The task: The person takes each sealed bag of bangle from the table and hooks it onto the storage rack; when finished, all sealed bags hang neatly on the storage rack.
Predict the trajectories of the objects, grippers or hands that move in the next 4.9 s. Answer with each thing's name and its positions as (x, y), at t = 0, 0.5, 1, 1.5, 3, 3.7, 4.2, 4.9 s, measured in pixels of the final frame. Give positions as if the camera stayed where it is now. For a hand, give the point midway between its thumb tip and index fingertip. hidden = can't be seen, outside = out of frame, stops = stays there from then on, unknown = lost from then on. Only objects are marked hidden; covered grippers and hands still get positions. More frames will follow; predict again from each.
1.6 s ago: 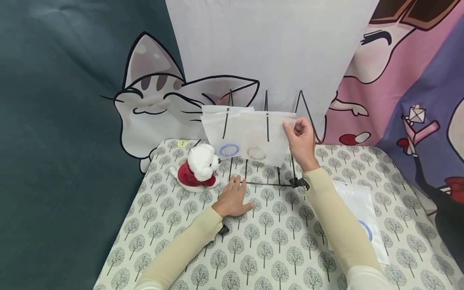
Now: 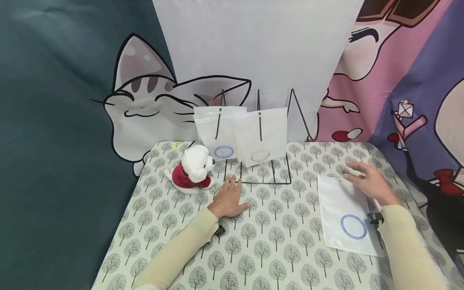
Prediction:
sealed bag with blue bangle: (348, 216) (348, 218) (342, 216) (338, 214) (306, 162) (299, 149) (295, 139) (291, 135)
right hand: (347, 170) (352, 190) (356, 190) (359, 187) (329, 144) (319, 128) (314, 117) (316, 111)

